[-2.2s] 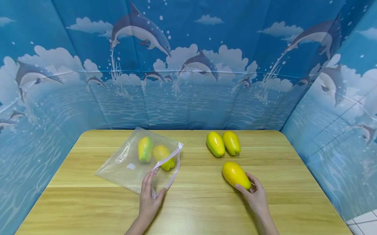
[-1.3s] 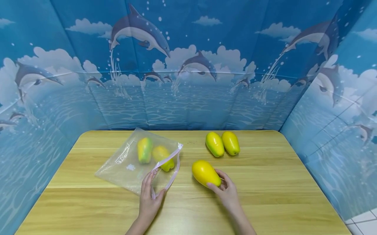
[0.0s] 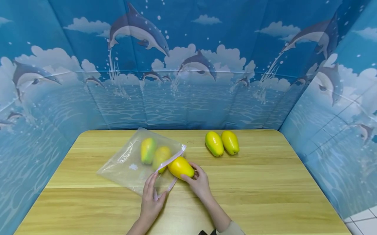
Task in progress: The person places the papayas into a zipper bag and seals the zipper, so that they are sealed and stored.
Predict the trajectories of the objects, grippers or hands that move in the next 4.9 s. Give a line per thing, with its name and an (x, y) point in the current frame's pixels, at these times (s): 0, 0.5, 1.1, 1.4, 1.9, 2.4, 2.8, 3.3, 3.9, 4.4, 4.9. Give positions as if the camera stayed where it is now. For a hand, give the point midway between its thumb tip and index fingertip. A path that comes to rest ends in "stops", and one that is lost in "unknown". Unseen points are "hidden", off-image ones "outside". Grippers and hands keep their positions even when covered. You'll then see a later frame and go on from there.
yellow papaya: (181, 168) (176, 164) (170, 163) (168, 160) (168, 157) stops
right hand: (191, 168) (185, 166) (181, 167) (180, 166) (179, 163) (177, 161) (176, 161) (178, 162) (212, 144) (237, 141) (240, 145)

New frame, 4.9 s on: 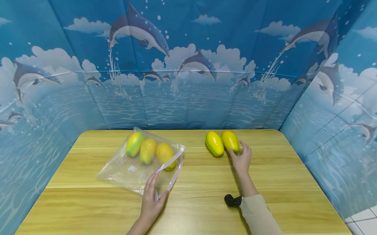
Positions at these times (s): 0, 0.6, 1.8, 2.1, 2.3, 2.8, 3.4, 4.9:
yellow papaya: (231, 142) (231, 142) (239, 141) (240, 137) (235, 137) (210, 148) (185, 167) (168, 177)
right hand: (240, 145) (239, 146) (248, 144) (249, 142) (245, 142) (222, 153) (199, 169) (179, 176)

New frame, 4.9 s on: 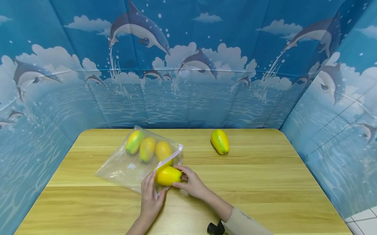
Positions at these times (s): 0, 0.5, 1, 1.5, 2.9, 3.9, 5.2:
yellow papaya: (168, 176) (163, 174) (161, 172) (157, 170) (149, 167) stops
right hand: (179, 175) (173, 173) (175, 174) (172, 172) (178, 167) (224, 140) (229, 144)

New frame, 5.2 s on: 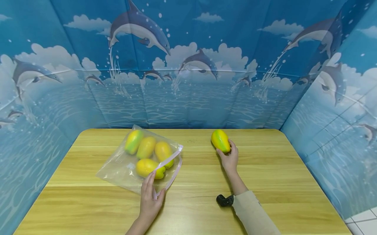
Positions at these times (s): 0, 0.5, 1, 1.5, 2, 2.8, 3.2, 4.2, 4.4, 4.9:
yellow papaya with green stripe: (221, 141) (218, 141) (207, 145) (198, 157) (185, 171) (176, 174) (170, 176) (161, 173) (160, 172) (158, 171)
right hand: (229, 145) (227, 144) (218, 148) (208, 160) (197, 172) (188, 174) (181, 175) (174, 169) stops

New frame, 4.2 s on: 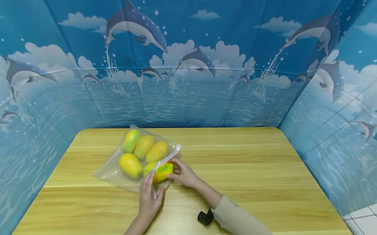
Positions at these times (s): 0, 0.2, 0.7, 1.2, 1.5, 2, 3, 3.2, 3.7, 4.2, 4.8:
left hand: (164, 181) (165, 180) (164, 180) (164, 180) (165, 180) (165, 180) (167, 180) (168, 181) (165, 164) (169, 141) (179, 139)
right hand: (173, 168) (173, 167) (173, 166) (169, 166) (169, 166) (175, 163) (184, 149) stops

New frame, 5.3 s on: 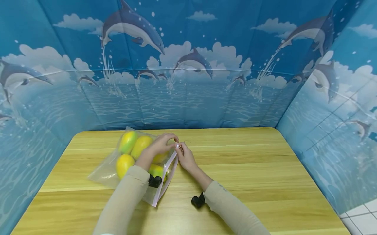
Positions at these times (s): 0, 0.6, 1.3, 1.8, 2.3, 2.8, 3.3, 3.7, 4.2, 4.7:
left hand: (183, 143) (182, 144) (180, 139) (179, 137) stops
right hand: (181, 147) (181, 147) (179, 156) (175, 166) (174, 178) (171, 196) (170, 207) (172, 209) (179, 171) (178, 162)

